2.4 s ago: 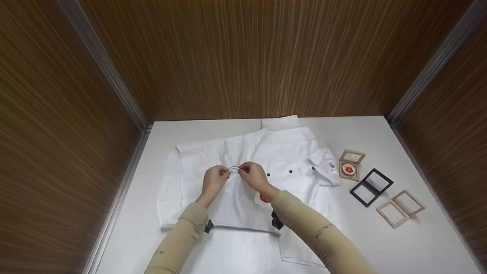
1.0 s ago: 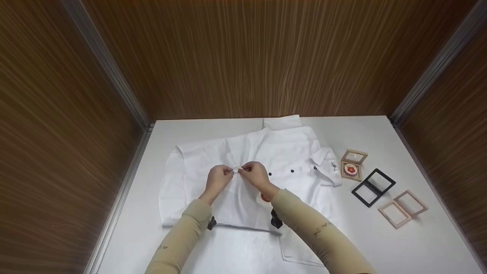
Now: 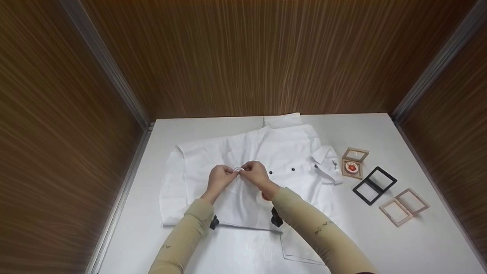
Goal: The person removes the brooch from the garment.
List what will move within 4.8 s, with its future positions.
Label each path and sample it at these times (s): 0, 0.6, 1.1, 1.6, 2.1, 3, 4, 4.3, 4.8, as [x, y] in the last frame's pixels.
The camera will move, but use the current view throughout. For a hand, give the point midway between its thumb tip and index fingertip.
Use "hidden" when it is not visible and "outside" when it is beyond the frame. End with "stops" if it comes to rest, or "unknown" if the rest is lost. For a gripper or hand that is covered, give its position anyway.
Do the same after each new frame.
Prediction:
round purple and yellow brooch: [238, 171] [238, 172] [240, 172] [242, 171] [246, 169] [247, 170] [257, 165] stops
right hand: [245, 170] [244, 171] [247, 170] [250, 169] [253, 167] [254, 166] [264, 161] stops

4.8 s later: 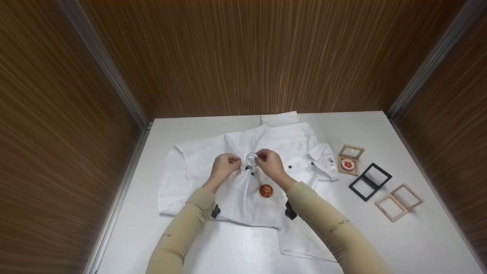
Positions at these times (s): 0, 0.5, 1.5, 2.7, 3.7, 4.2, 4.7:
left hand: [245, 160] [250, 157] [252, 159] [252, 164] stops

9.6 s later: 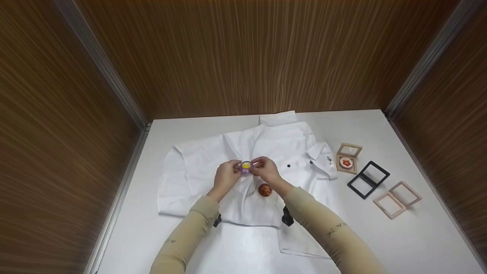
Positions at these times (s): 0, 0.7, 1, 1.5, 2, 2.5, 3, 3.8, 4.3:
round purple and yellow brooch: [246, 167] [247, 167] [247, 168] [248, 169] [250, 170] [252, 170] [256, 170] [263, 169] [269, 169]
left hand: [245, 166] [247, 165] [247, 165] [248, 165] [250, 167] [253, 168] [256, 167] [260, 167] [265, 169]
right hand: [255, 164] [255, 166] [256, 165] [257, 164] [259, 165] [261, 165] [265, 165] [272, 165] [277, 164]

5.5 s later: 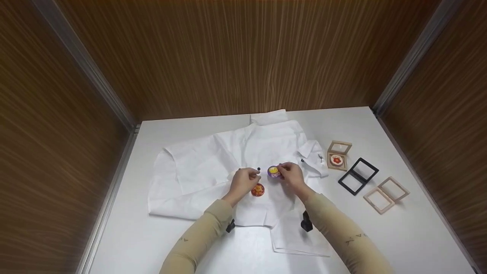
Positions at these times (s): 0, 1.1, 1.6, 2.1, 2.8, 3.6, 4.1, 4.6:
round purple and yellow brooch: [273, 171] [285, 175] [291, 175] [296, 176] [304, 176] [313, 178] [318, 179] [325, 177]
left hand: [264, 174] [270, 175] [274, 174] [277, 176] [282, 178] [288, 183] [292, 184] [295, 187]
right hand: [282, 167] [294, 170] [300, 171] [306, 172] [312, 172] [322, 174] [327, 175] [335, 174]

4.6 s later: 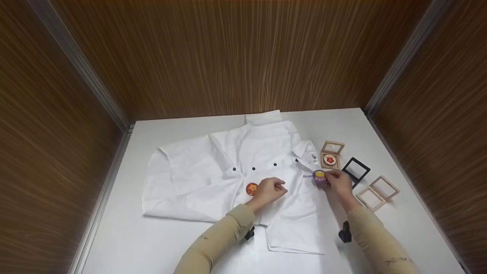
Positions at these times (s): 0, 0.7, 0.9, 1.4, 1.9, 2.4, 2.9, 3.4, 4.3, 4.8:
round purple and yellow brooch: [319, 177] [329, 177] [332, 178] [338, 180] [343, 182] stops
left hand: [289, 186] [296, 189] [298, 190] [302, 193] [307, 197] [308, 199] [306, 198] [304, 196] [299, 195] [297, 193]
right hand: [328, 173] [340, 175] [342, 175] [347, 177] [353, 179] [357, 179] [358, 179] [357, 180] [358, 179] [351, 175]

